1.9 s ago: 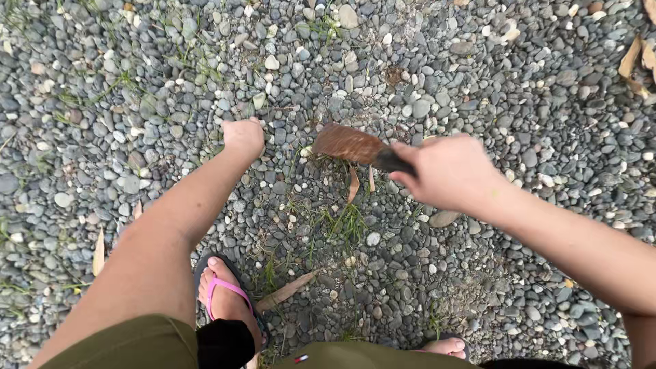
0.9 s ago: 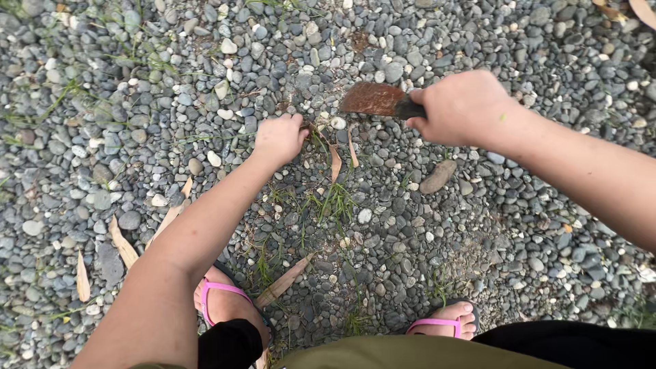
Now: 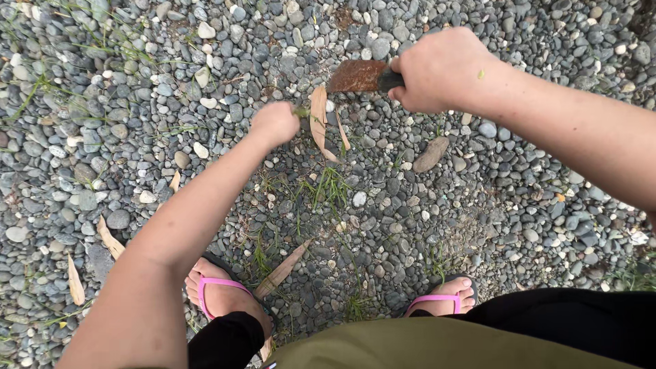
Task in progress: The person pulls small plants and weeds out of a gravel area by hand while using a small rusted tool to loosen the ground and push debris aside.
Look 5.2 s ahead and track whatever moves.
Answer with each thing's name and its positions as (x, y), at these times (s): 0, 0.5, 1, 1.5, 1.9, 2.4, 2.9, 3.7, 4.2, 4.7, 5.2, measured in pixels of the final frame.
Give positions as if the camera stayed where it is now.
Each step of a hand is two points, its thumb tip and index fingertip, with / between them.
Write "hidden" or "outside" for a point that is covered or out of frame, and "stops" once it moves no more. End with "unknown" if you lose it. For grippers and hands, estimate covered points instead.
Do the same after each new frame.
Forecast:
rusty blade with black handle: (364, 77) (363, 77) (366, 78) (400, 70) (402, 71) (407, 72) (412, 87) (406, 179) (317, 128) (141, 115) (130, 100)
broad tan dry leaf with dark spots: (319, 120) (334, 123) (351, 101) (346, 110) stops
small clump of weeds with brown roots: (301, 111) (337, 154) (320, 117) (296, 118) (296, 118) (296, 118) (296, 118) hidden hidden hidden hidden
bunch of green grass weeds: (328, 187) (328, 187) (328, 187) (328, 187) (336, 185) (334, 183) (340, 184) (309, 109) (57, 100) (94, 72) (96, 66)
left hand: (296, 119)/(293, 118) (326, 175)/(317, 170) (316, 111)/(306, 117) (327, 139)/(318, 141) (324, 180)/(320, 181) (331, 176)/(322, 180) (338, 197)/(322, 194) (283, 117)/(291, 114) (1, 106)/(0, 100) (75, 89)/(80, 88) (56, 8)/(59, 3)
right hand: (396, 97)/(407, 79) (397, 97)/(407, 77) (399, 98)/(410, 80) (426, 87)/(439, 66) (430, 80)/(446, 60) (436, 86)/(448, 60) (457, 100)/(456, 75) (462, 202)/(443, 169) (380, 148)/(363, 108) (191, 128)/(177, 94) (164, 99)/(186, 76)

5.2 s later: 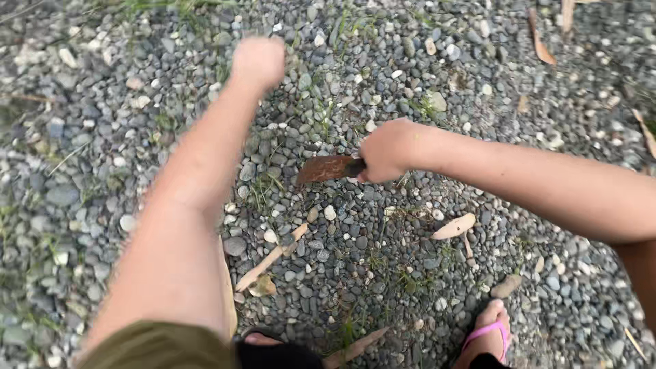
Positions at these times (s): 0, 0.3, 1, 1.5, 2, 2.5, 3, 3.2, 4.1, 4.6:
rusty blade with black handle: (330, 168) (350, 175) stops
bunch of green grass weeds: (283, 119) (286, 117) (278, 164) (246, 124) (271, 129) (302, 135) (331, 141) (310, 113) (302, 97) (298, 87)
left hand: (273, 69)/(273, 65) (275, 123)/(264, 118) (263, 165)/(262, 162) (235, 138)/(232, 132) (268, 137)/(257, 128) (321, 135)/(328, 130) (312, 144)/(314, 144) (294, 117)/(297, 115) (299, 144)/(294, 141) (281, 91)/(279, 87)
right hand: (364, 181)/(381, 169) (390, 199)/(398, 183) (392, 203)/(395, 189) (389, 201)/(394, 189) (385, 199)/(391, 185) (381, 208)/(396, 202) (384, 219)/(392, 206) stops

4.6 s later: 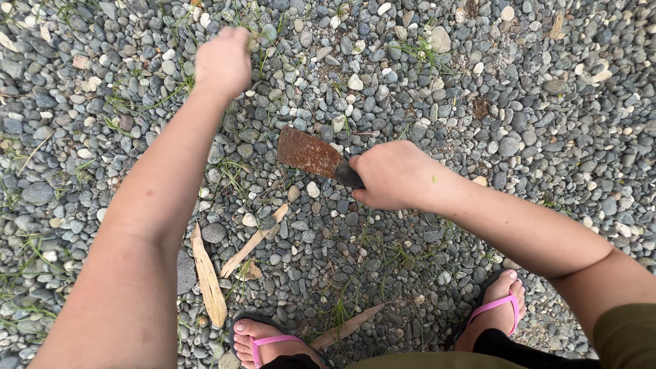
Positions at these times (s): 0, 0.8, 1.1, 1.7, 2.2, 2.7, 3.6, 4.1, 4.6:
rusty blade with black handle: (315, 155) (316, 154) (316, 156) (315, 158) (314, 159) (312, 160) (312, 114) (309, 130) (317, 132)
bunch of green grass weeds: (254, 42) (260, 57) (261, 62) hidden hidden hidden (180, 5) outside outside
left hand: (239, 50)/(237, 45) (256, 77)/(253, 75) (248, 75)/(246, 75) (272, 118)/(256, 114) (255, 116)/(252, 114) (267, 132)/(261, 129) (191, 35)/(182, 31) outside/(239, 1) (261, 5)/(253, 10)
right hand: (359, 196)/(369, 179) (358, 202)/(368, 181) (358, 203)/(368, 181) (359, 204)/(368, 184) (355, 201)/(366, 186) (355, 202)/(367, 186) (367, 142)/(368, 133) (354, 175)/(354, 165) (358, 174)/(360, 156)

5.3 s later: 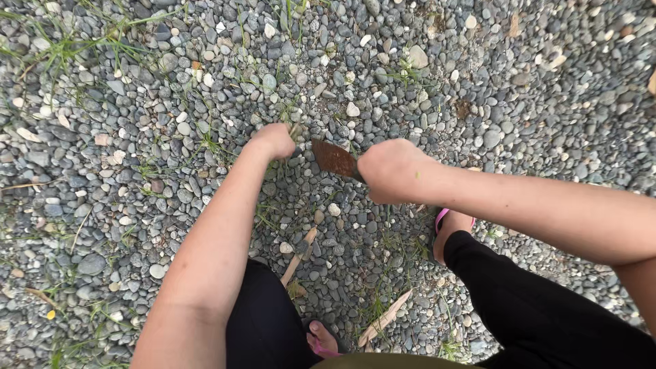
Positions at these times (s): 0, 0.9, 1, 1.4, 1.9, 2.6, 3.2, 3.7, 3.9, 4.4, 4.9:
rusty blade with black handle: (337, 160) (379, 127) (373, 125) (370, 128) (388, 97) (390, 86) (386, 83) (384, 87) (383, 86) (381, 88) (378, 90)
bunch of green grass weeds: (294, 130) (300, 149) stops
long-bladed green weed sprig: hidden hidden hidden (287, 4) (287, 4) (282, 2) (263, 24) (241, 42) (232, 49) (209, 69) (181, 79)
left hand: (286, 146)/(288, 138) (264, 120)/(254, 126) (267, 125)/(258, 123) (308, 80)/(297, 87) (318, 52)/(315, 47) (281, 33)/(281, 31) (275, 53)/(268, 56) (261, 60)/(239, 72) (278, 74)/(256, 77) (252, 82)/(241, 83) (219, 87)/(208, 94)
right hand: (384, 188)/(389, 182) (421, 155)/(419, 139) (412, 156)/(413, 142) (402, 166)/(407, 150) (424, 136)/(428, 125) (414, 130)/(429, 122) (409, 131)/(425, 124) (405, 131)/(422, 122) (404, 132)/(420, 125) stops

